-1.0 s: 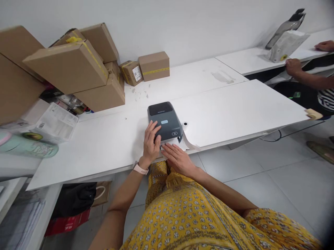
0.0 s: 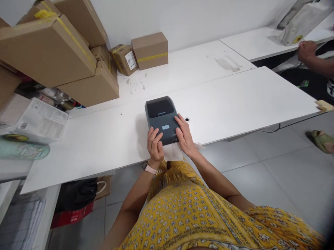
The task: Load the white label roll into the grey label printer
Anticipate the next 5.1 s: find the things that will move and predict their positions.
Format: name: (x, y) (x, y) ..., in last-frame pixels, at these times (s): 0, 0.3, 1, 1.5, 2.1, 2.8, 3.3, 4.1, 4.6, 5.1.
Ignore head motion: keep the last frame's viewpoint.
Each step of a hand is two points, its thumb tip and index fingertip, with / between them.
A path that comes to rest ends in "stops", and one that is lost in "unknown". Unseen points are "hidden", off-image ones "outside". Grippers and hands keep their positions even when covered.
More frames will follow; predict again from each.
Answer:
large white label roll: (162, 121) (162, 121) (162, 121) (162, 121) (162, 121) (162, 121) (162, 121) (162, 121) (162, 119) (216, 110)
left hand: (159, 143)/(162, 134) (156, 148)/(152, 139) (174, 157)/(173, 154) (150, 149)/(148, 144) (158, 145)/(150, 134) (155, 143)/(148, 132) (136, 122)/(129, 107) (153, 125)/(147, 112) (153, 126)/(143, 111) (154, 126)/(143, 111)
right hand: (177, 129)/(174, 116) (176, 130)/(168, 120) (176, 130)/(167, 125) (169, 129)/(166, 131) (170, 133)/(165, 128) (177, 134)/(177, 120) (178, 104)/(173, 88) (154, 90)/(148, 82) (161, 126)/(152, 116) (213, 120)/(207, 94)

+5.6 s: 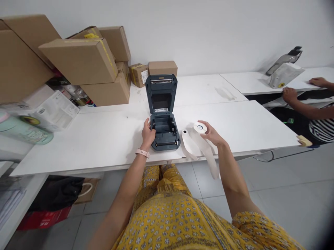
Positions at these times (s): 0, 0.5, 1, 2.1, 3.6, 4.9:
small white paper roll: (185, 133) (185, 133) hidden (164, 132) stops
left hand: (154, 131)/(148, 118) (154, 131)/(149, 118) (155, 131)/(151, 118) (156, 130)/(154, 120) stops
right hand: (199, 135)/(198, 122) (192, 140)/(189, 133) unknown

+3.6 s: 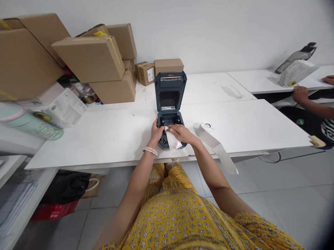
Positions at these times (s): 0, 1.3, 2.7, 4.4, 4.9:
left hand: (164, 127)/(161, 119) (164, 127)/(162, 119) (170, 133)/(159, 125) unknown
right hand: (169, 130)/(166, 132) (168, 147)/(165, 137) (168, 156)/(165, 143) (185, 139)/(175, 133) (185, 137)/(176, 133)

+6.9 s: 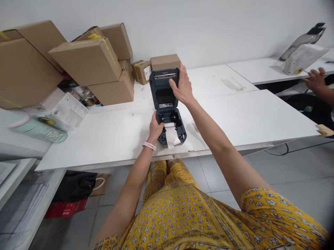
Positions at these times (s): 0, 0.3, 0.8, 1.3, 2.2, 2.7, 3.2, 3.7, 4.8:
large white label roll: (205, 123) (205, 123) (205, 123) (205, 123) (206, 124) (196, 110) (168, 120) (168, 125) (169, 122)
small white paper roll: (170, 126) (170, 126) (169, 125) (194, 108) (188, 121) stops
left hand: (164, 124)/(157, 111) (163, 124)/(157, 111) (160, 126)/(156, 111) (160, 126)/(158, 112) (160, 126)/(158, 112) (161, 125)/(157, 111) (161, 125)/(155, 111) (160, 126)/(155, 112) (167, 126)/(167, 119)
right hand: (171, 78)/(177, 63) (169, 109)/(164, 109) (171, 126)/(163, 124) (193, 113)/(190, 106) (210, 130)/(202, 121) (193, 121)/(186, 112) (170, 127)/(167, 118) (164, 125)/(160, 120) (166, 149)/(162, 137)

